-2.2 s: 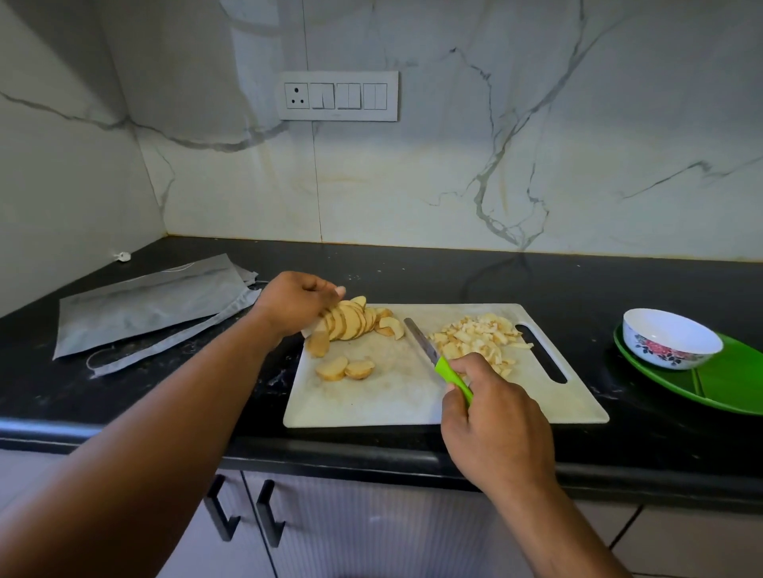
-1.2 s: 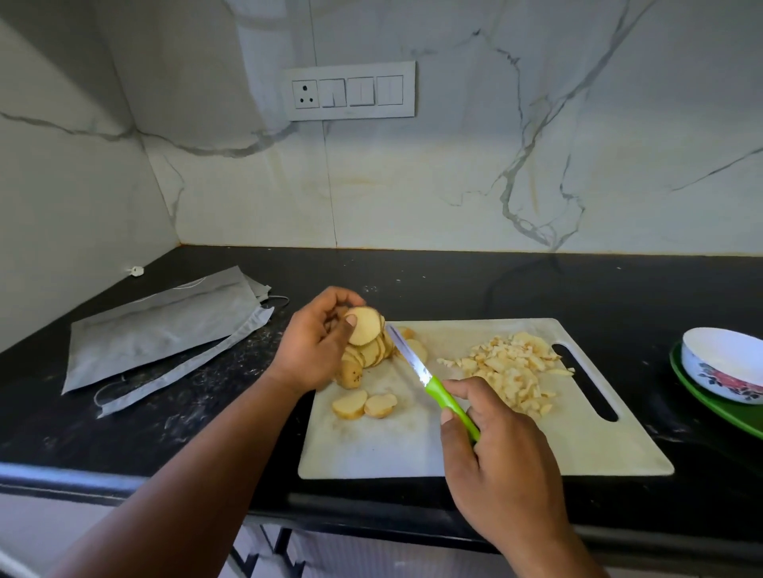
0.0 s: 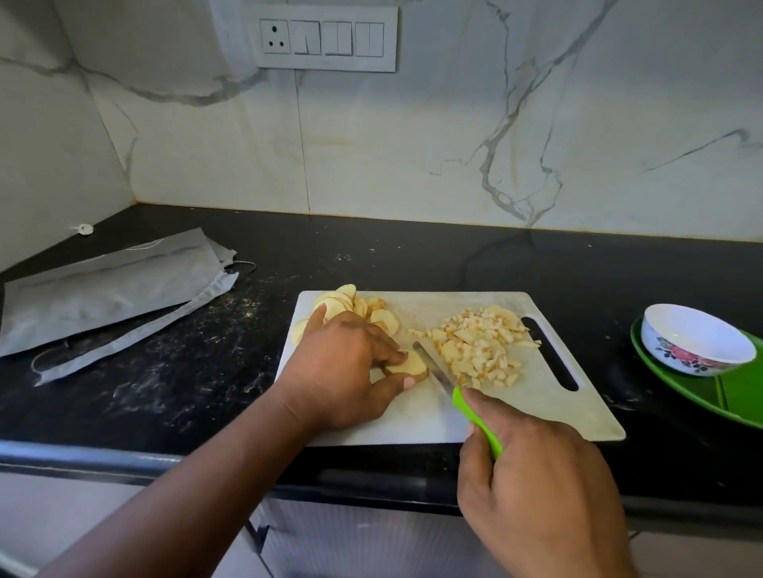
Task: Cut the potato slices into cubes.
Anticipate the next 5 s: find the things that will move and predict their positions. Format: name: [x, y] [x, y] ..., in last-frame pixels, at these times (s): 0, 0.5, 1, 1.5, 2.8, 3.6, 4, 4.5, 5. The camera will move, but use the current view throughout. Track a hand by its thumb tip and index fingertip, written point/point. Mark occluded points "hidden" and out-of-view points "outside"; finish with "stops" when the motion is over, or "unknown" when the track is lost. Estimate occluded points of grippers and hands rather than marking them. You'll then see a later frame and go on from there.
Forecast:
knife with green handle: [457, 393] [462, 433] [447, 424] [427, 395] [439, 370] [457, 425] [428, 401] [413, 384] [413, 376]
left hand: [418, 375]/[409, 351] [414, 369]/[410, 348] [416, 368]/[409, 349] [408, 362]/[400, 356] [415, 360]/[401, 345] [404, 363]/[404, 359] [399, 361]/[399, 356] [397, 360]/[399, 358] [392, 358]/[397, 355]
right hand: [458, 410]/[446, 352] [449, 455]/[452, 362] [429, 455]/[442, 362] [425, 427]/[427, 359] [444, 376]/[434, 327] [452, 453]/[419, 383] [428, 418]/[426, 349] [408, 403]/[410, 335] [412, 382]/[409, 325]

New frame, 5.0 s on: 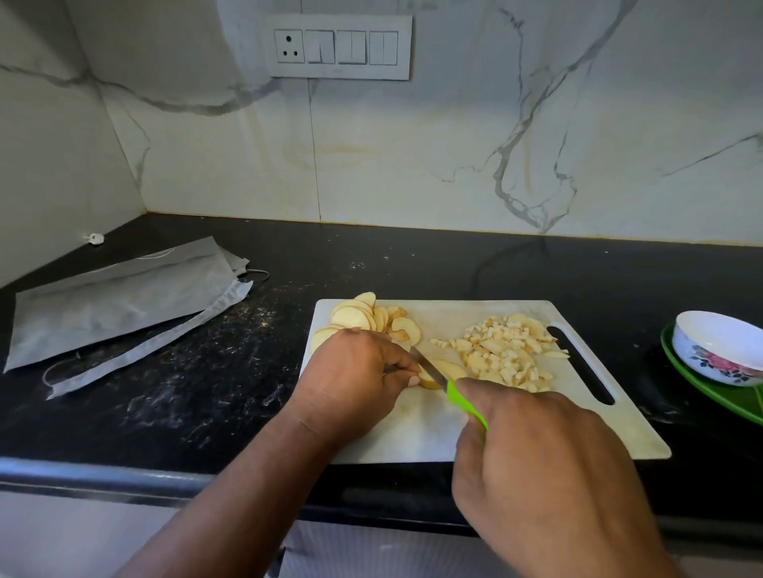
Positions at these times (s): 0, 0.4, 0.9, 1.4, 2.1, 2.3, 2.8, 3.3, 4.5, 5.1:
knife with green handle: [449, 389] [498, 450] [457, 327] [441, 326] [441, 335] [443, 339] [443, 347] [443, 343] [459, 337] [455, 327]
left hand: [417, 368]/[421, 365] [417, 365]/[419, 361] [430, 383]/[433, 314] [435, 381]/[413, 353] [428, 380]/[428, 356] [437, 379]/[430, 351] [442, 382]/[438, 362] [423, 383]/[410, 307] [444, 377]/[424, 300] [426, 385]/[426, 312]
right hand: [450, 395]/[442, 333] [490, 461]/[462, 396] [461, 354]/[480, 346] [464, 361]/[475, 375] [463, 369]/[477, 382] [471, 371]/[474, 382] [448, 375]/[466, 385] [469, 399]/[450, 391] [473, 402]/[461, 378] [463, 381]/[457, 363]

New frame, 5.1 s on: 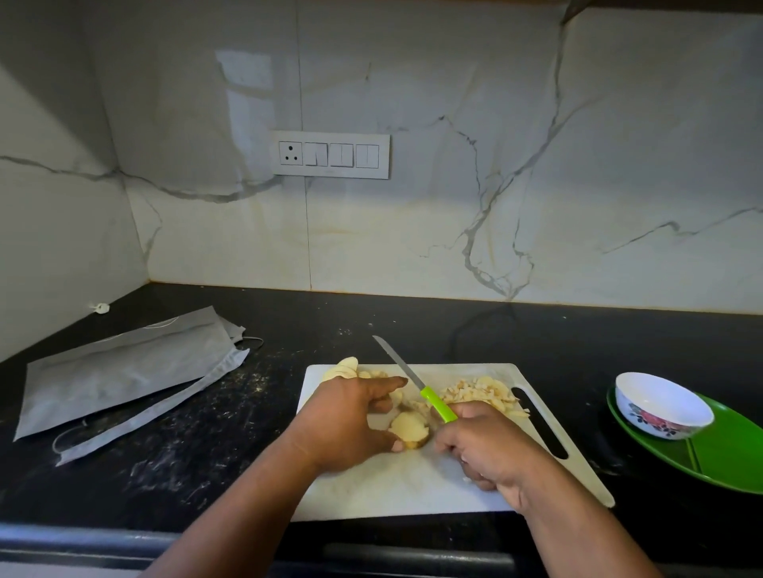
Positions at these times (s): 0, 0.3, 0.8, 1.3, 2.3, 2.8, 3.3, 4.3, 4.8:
knife with green handle: [426, 391] [467, 434] [441, 447] [433, 449] [436, 477] [440, 446] [422, 443] [417, 459] [421, 444]
left hand: [403, 444]/[403, 377] [417, 434]/[413, 410] [417, 429]/[414, 411] [417, 431]/[413, 415] [418, 429]/[409, 423] [415, 433]/[407, 427] [411, 430]/[405, 425] [404, 427]/[400, 424] [406, 433]/[399, 437]
right hand: [433, 439]/[428, 423] [477, 451]/[468, 393] [441, 472]/[445, 398] [430, 492]/[436, 410] [442, 533]/[438, 443] [441, 475]/[448, 403] [421, 455]/[417, 413] [412, 496]/[416, 425] [421, 475]/[421, 406]

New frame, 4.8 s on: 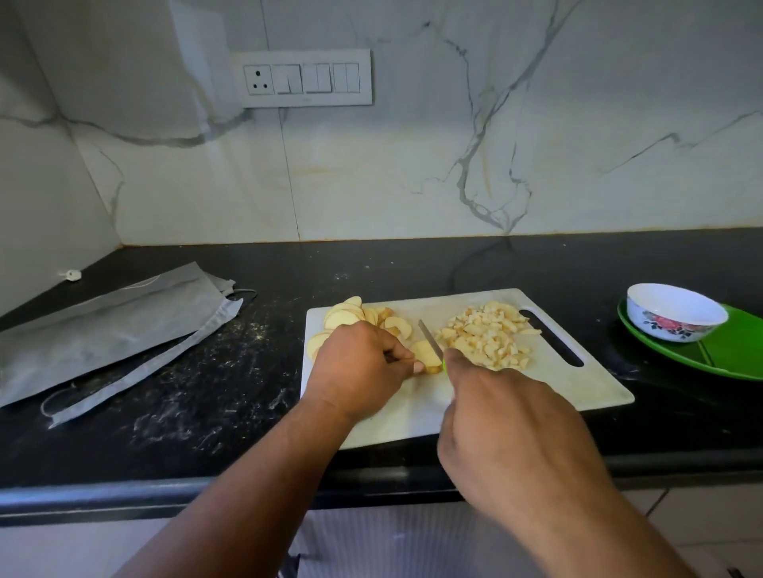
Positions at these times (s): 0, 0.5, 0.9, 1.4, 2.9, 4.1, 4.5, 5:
knife with green handle: [445, 360] [452, 410] [442, 369] [440, 397] [487, 382] [484, 370] [483, 370] [476, 385]
stack of round potato slices: [427, 355] [425, 353] [422, 356] [427, 354] [465, 331] hidden hidden hidden
stack of round potato slices: hidden hidden [343, 319] [343, 319] [341, 316] [408, 333] [410, 356] [415, 357]
left hand: [421, 359]/[414, 364] [414, 357]/[411, 355] [408, 358]/[408, 355] [409, 354]/[410, 352] [353, 305]/[330, 288] [401, 312]/[410, 296] [413, 360]/[407, 338] [419, 353]/[413, 356]
right hand: [448, 389]/[440, 323] [454, 455]/[452, 359] [446, 397]/[439, 331] [443, 434]/[447, 353] [492, 401]/[495, 337] [489, 381]/[482, 327] [492, 377]/[479, 328] [482, 392]/[465, 336]

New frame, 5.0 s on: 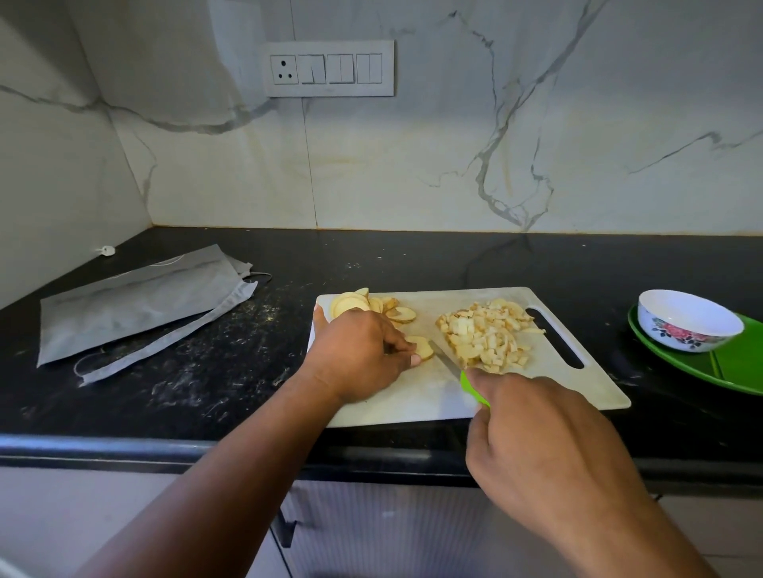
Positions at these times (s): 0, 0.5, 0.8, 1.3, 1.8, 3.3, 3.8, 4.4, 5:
knife with green handle: [464, 378] [445, 368] [449, 363] [436, 358] [427, 360] [443, 404] [481, 295] [496, 301] [474, 320]
stack of round potato slices: [415, 348] [414, 347] [415, 347] [411, 348] [413, 348] [416, 347] [430, 337] [428, 344] [426, 352]
left hand: [418, 345]/[413, 347] [422, 345]/[413, 344] [420, 346]/[412, 347] [401, 350]/[406, 345] [394, 359]/[409, 346] [399, 358]/[403, 347] [451, 338]/[409, 323] [432, 334]/[430, 344] [402, 356]/[388, 331]
right hand: [469, 385]/[459, 331] [442, 386]/[443, 333] [448, 386]/[445, 326] [440, 383]/[437, 335] [431, 383]/[432, 324] [439, 428]/[446, 348] [495, 330]/[490, 286] [509, 325]/[506, 287] [488, 342]/[480, 300]

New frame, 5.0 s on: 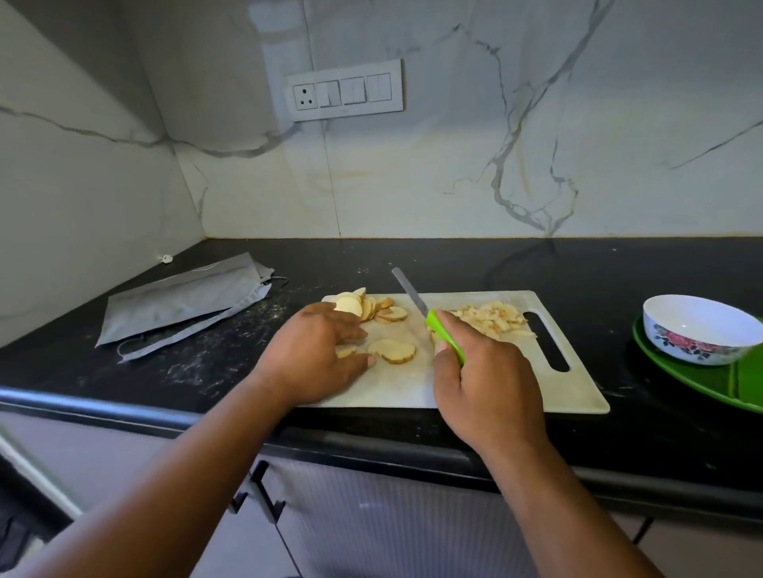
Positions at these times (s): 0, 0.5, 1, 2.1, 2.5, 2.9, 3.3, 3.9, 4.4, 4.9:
knife with green handle: [430, 317] [433, 380] [429, 375] [424, 374] [421, 374] [416, 356] [413, 393] [404, 397] [386, 362] [388, 382]
left hand: [374, 352]/[368, 330] [381, 341]/[387, 335] [379, 347]/[379, 333] [379, 332]/[376, 347] [396, 349]/[394, 331] [398, 351]/[396, 332] [401, 346]/[398, 331] [394, 346]/[393, 340] [388, 349]/[388, 348] [374, 330]/[380, 329]
right hand: [440, 338]/[439, 299] [428, 400]/[439, 348] [423, 396]/[435, 344] [416, 401]/[427, 346] [413, 400]/[426, 346] [414, 370]/[422, 321] [403, 405]/[411, 351] [395, 422]/[407, 351] [382, 388]/[391, 334] [385, 406]/[402, 334]

